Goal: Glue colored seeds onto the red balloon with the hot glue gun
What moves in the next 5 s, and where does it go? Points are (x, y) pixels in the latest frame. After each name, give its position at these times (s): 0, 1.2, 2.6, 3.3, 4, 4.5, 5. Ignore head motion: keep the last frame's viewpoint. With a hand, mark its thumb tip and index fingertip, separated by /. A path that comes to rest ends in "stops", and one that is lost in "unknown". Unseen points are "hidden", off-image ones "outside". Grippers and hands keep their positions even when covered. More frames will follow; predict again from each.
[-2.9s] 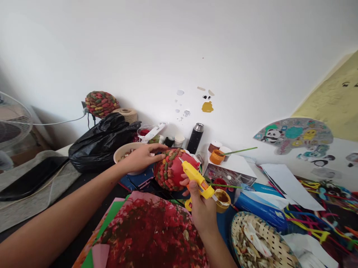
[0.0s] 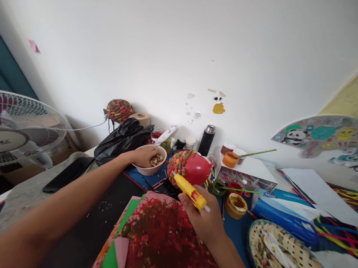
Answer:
yellow hot glue gun: (189, 191) (185, 193) (181, 198) (205, 183) (203, 186) (198, 189) (208, 183)
small olive-green seed shell: hidden hidden hidden (179, 180) (181, 189) (183, 195) hidden
left hand: (154, 167)/(160, 159) (144, 172)/(157, 160) (156, 163)/(157, 166) (184, 185)/(177, 183) (187, 189)/(185, 192) (183, 192)/(180, 190) (184, 208)/(191, 188)
right hand: (181, 191)/(186, 205) (178, 193)/(185, 207) (173, 198)/(180, 209) (196, 183)/(190, 192) (189, 183)/(186, 185) (186, 186)/(184, 192) (209, 182)/(193, 186)

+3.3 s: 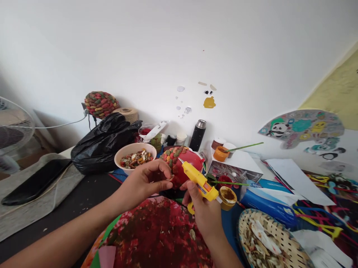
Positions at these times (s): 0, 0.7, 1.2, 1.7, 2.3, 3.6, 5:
yellow hot glue gun: (197, 180) (195, 184) (190, 187) (201, 181) (203, 181) (189, 188) (188, 189)
small olive-green seed shell: (171, 179) (173, 188) (174, 194) hidden hidden (161, 168) (163, 171)
left hand: (176, 185)/(168, 182) (179, 189)/(177, 191) (174, 192)/(171, 189) (176, 209)/(183, 187) (179, 223)/(188, 190) (164, 170)/(162, 163) (168, 174)/(163, 170)
right hand: (189, 181)/(182, 190) (181, 182)/(178, 183) (178, 184)/(176, 191) (201, 179)/(185, 184) (209, 180)/(183, 182) (182, 191)/(176, 203) (180, 189)/(180, 211)

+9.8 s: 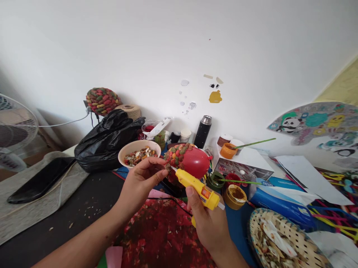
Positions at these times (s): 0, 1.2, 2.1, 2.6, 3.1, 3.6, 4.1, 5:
yellow hot glue gun: (196, 188) (195, 188) (194, 189) (193, 189) (192, 189) (191, 189) (202, 185) (227, 175)
small olive-green seed shell: (167, 167) (167, 167) (166, 165) (166, 166) (166, 166) (166, 166) (125, 137) (190, 148)
left hand: (171, 171)/(165, 165) (169, 170)/(164, 164) (170, 168)/(164, 163) (170, 169)/(164, 164) (169, 169)/(163, 163) (170, 169)/(164, 164) (130, 140)/(121, 137) (187, 149)/(189, 149)
right hand: (188, 185)/(189, 206) (187, 186)/(185, 201) (185, 186)/(182, 201) (185, 186)/(186, 210) (184, 187)/(182, 206) (184, 187)/(185, 210) (197, 182)/(189, 201) (230, 170)/(204, 185)

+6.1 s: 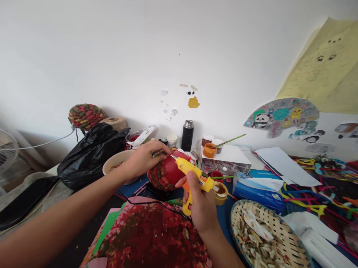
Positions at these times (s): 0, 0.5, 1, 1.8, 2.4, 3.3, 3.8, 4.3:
yellow hot glue gun: (192, 173) (191, 174) (192, 174) (190, 176) (186, 179) (182, 182) (180, 182) (184, 180)
small reddish-brown seed shell: hidden hidden hidden hidden hidden hidden (129, 166) (162, 187)
left hand: (167, 154)/(171, 155) (165, 156)/(171, 160) (160, 158)/(170, 163) (153, 160)/(164, 162) (127, 163)/(127, 166) unknown
right hand: (192, 169)/(177, 188) (189, 169)/(176, 189) (189, 169)/(177, 190) (187, 171)/(176, 189) (180, 177)/(172, 192) (173, 179)/(170, 194) (172, 180)/(169, 195) (172, 181)/(172, 188)

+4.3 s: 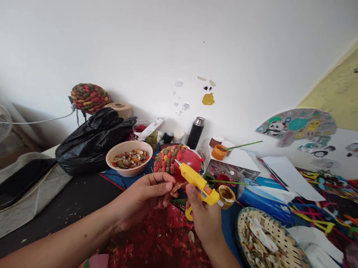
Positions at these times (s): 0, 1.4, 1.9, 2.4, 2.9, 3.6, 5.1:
yellow hot glue gun: (197, 183) (205, 181) (201, 181) (202, 184) (216, 180) (197, 187) (188, 190)
small reddish-brown seed shell: (175, 188) hidden hidden hidden hidden (161, 171) (160, 170)
left hand: (175, 184)/(173, 185) (180, 224)/(188, 190) (170, 227)/(181, 190) (174, 250)/(188, 200) (179, 265)/(201, 224) (162, 170)/(164, 170) (162, 170)/(160, 166)
right hand: (187, 183)/(181, 189) (210, 180)/(182, 187) (206, 184)/(178, 186) (204, 187)/(180, 186) (220, 182)/(192, 186) (195, 192)/(179, 197) (181, 191)/(173, 203)

